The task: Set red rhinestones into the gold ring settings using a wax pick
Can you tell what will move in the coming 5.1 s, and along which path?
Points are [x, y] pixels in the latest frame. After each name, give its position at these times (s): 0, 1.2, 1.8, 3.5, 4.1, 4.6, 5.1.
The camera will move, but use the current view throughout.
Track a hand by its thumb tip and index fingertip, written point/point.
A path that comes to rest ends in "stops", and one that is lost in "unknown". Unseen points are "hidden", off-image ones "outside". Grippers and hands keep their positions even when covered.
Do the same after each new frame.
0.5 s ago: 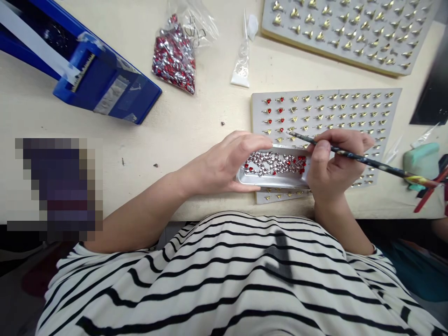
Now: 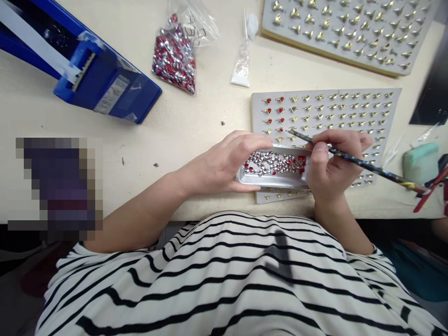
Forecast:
small metal tray of rhinestones: [276, 168] [276, 169] [280, 161] [283, 176] [284, 176] [283, 177] [279, 182]
long dark patterned wax pick: [356, 161] [359, 162] [370, 205] [363, 199] [364, 200] [370, 194] [360, 173]
red rhinestone: hidden hidden hidden hidden hidden [289, 154] [281, 140]
left hand: [259, 188]/[275, 147] [259, 189]/[278, 148] [258, 184]/[272, 139] [263, 196]/[281, 160] [263, 195]/[280, 160] [261, 196]/[280, 160] [261, 200]/[280, 168]
right hand: [321, 146]/[313, 144] [326, 147]/[316, 145] [363, 203]/[338, 190] [325, 182]/[315, 180] [329, 184]/[318, 183] [352, 181]/[335, 179] [323, 158]/[312, 157]

